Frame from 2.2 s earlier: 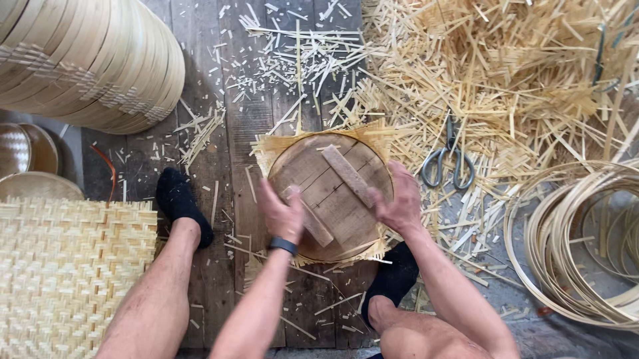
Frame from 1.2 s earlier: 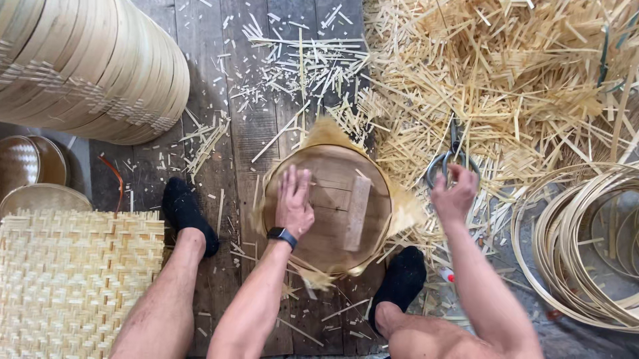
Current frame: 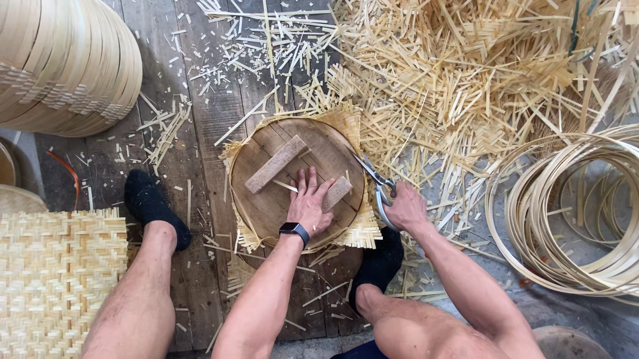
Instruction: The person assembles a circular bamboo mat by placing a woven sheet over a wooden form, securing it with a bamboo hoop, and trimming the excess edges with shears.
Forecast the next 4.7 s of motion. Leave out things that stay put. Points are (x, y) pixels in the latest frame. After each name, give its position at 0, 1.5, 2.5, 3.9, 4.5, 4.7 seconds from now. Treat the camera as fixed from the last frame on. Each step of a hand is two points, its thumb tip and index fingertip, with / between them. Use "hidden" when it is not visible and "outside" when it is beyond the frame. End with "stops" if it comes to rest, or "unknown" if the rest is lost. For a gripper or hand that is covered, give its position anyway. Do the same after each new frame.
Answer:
round wooden form with two cleats: (298, 182) (298, 190) (298, 202) stops
round woven bamboo tray: (299, 182) (298, 191) (298, 200) (291, 201) stops
metal shears: (377, 182) (382, 165) (367, 159) (368, 154) (360, 157) (364, 154)
left hand: (330, 215)/(332, 179) (301, 240)/(323, 208) (329, 174)/(270, 175) (334, 217)/(305, 168) (327, 228)/(313, 190) (327, 226)/(315, 184)
right hand: (379, 199)/(396, 196) (384, 170)/(402, 163) (376, 164)/(391, 161) (381, 161)/(387, 154) (378, 163)/(387, 160) (365, 151)/(371, 146)

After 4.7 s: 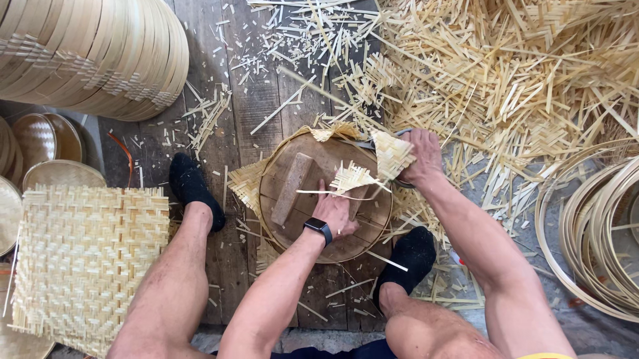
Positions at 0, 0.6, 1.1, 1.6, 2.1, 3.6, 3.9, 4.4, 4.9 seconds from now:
round wooden form with two cleats: (326, 196) (321, 196) (319, 191) (322, 194) (323, 193) (319, 198) (321, 197) (331, 182) (331, 182)
metal shears: (399, 155) (406, 153) (399, 154) (385, 146) (397, 153) (389, 157) (383, 148) (481, 109) (484, 126)
left hand: (357, 225)/(347, 181) (336, 234)/(349, 197) (332, 240)/(344, 204) (337, 153)/(288, 176) (357, 170)/(299, 166) (364, 227)/(335, 168) (362, 229)/(337, 170) (347, 221)/(331, 211) (330, 123)/(334, 120)
right hand: (402, 150)/(408, 145) (415, 153)/(422, 158) (421, 158)/(428, 158) (421, 148)/(423, 139) (420, 161)/(425, 155) (408, 157)/(416, 148) (401, 155)/(411, 146) (454, 135)/(487, 135) (387, 188)/(393, 186)

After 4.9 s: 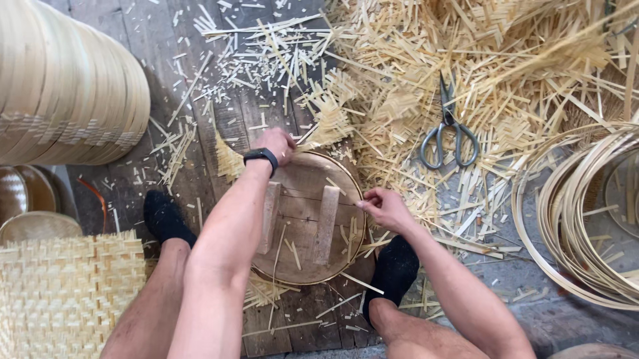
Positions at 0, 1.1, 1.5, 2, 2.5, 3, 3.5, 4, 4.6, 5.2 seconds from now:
round wooden form with two cleats: (303, 216) (303, 216) (303, 216) (303, 216) (303, 216) (303, 216) (279, 189) (317, 202) (359, 222) hidden
round woven bamboo tray: (303, 216) (299, 220) (296, 216) (299, 209) (301, 184) (303, 183) (270, 184) (287, 206) (209, 185) (297, 201)
left hand: (293, 144)/(297, 140) (316, 154)/(309, 154) (237, 192)/(234, 191) (241, 226)/(240, 229) (289, 243)/(286, 240) (299, 246)/(290, 245) (251, 238)/(235, 234) (259, 245)/(253, 204) (112, 195)/(111, 172) (223, 197)/(227, 190)
right hand: (358, 204)/(366, 200) (356, 204)/(363, 205) (357, 217)/(364, 213) (358, 218)/(365, 212) (368, 205)/(372, 201) (368, 205)/(377, 202) (285, 187)/(301, 169) (318, 212)/(323, 184) (403, 211)/(372, 199) (375, 213)/(378, 200)

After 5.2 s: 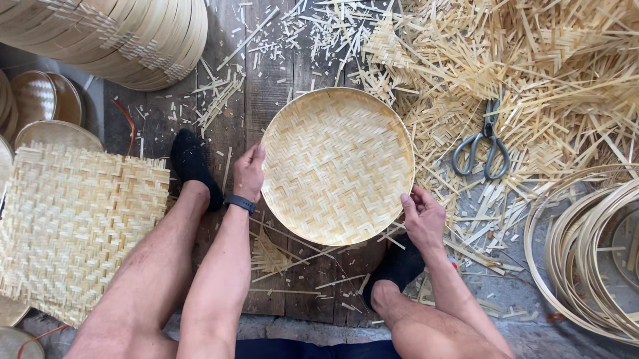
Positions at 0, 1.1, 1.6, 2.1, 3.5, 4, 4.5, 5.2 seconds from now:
round woven bamboo tray: (337, 166) (333, 159) (330, 14) outside hidden hidden hidden hidden
square woven bamboo sheet: (83, 231) (83, 231) (83, 231) (83, 231) (90, 245) (1, 189) (352, 171) (352, 167)
left hand: (264, 146)/(267, 142) (378, 229)/(386, 206) (228, 87)/(227, 91) outside (186, 229)/(135, 217) (67, 198)/(69, 193) (362, 245)/(362, 218) (282, 171)/(276, 172)
right hand: (405, 196)/(409, 186) (389, 235)/(391, 234) (392, 227)/(395, 228) (398, 223)/(400, 223) (405, 221)/(409, 223) (407, 212)/(410, 213) (420, 186)/(422, 185) (420, 184)/(423, 183)

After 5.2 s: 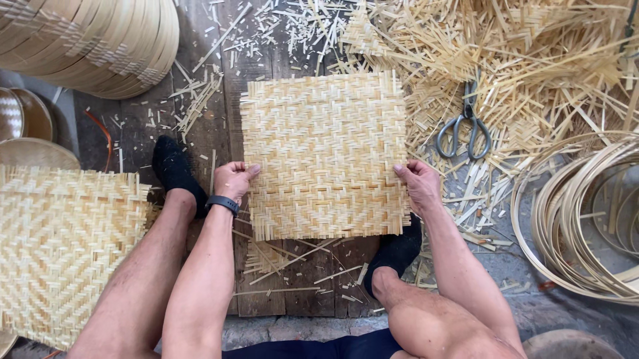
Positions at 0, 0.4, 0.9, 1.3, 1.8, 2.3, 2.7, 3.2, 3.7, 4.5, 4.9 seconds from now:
thin bamboo hoop: hidden hidden hidden hidden outside outside outside (404, 136) (384, 160) (409, 263) (406, 282)
thin bamboo hoop: hidden hidden hidden hidden hidden outside outside (632, 165) stops
left hand: (258, 167)/(252, 169) (294, 191)/(277, 199) (322, 226)/(320, 225) (319, 219)/(319, 219) (369, 251)/(364, 255) (345, 217)/(346, 216) (352, 216)/(353, 215) (254, 93)/(284, 93) (249, 120)/(275, 122) (299, 136)/(335, 194) (304, 148)/(319, 199)
right hand: (396, 167)/(399, 166) (394, 165)/(398, 164) (393, 164)/(398, 165) (547, 184)/(570, 184) outside outside outside (540, 222)/(523, 214) (519, 98)/(491, 92) (320, 197)/(359, 177) (324, 181)/(359, 180)

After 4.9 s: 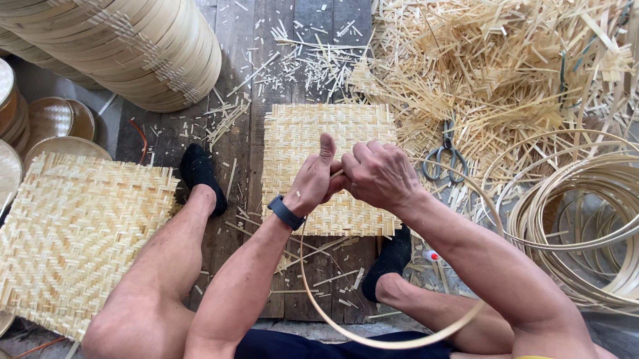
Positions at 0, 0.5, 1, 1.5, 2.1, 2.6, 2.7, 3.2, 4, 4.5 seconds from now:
thin bamboo hoop: (401, 251) (389, 216) (358, 120) (351, 151) (322, 161) (320, 165) (318, 164) (321, 168) (321, 169) (325, 173)
left hand: (321, 137)/(328, 186) (315, 138)/(317, 165) (249, 129)/(267, 143) (251, 118)/(259, 139) (259, 168)/(255, 166) (259, 176)/(256, 176) (259, 174)/(256, 174) (263, 178)/(258, 178) (262, 178)/(257, 178) (267, 180)/(263, 180)
right hand: (333, 171)/(361, 170) (368, 133)/(404, 149) (468, 111)/(442, 129) (455, 113)/(432, 135) (382, 165)/(386, 156) (379, 163)/(382, 160) (379, 163)/(383, 161) (381, 167)/(385, 164) (380, 170)/(382, 167) (336, 195)/(347, 165)

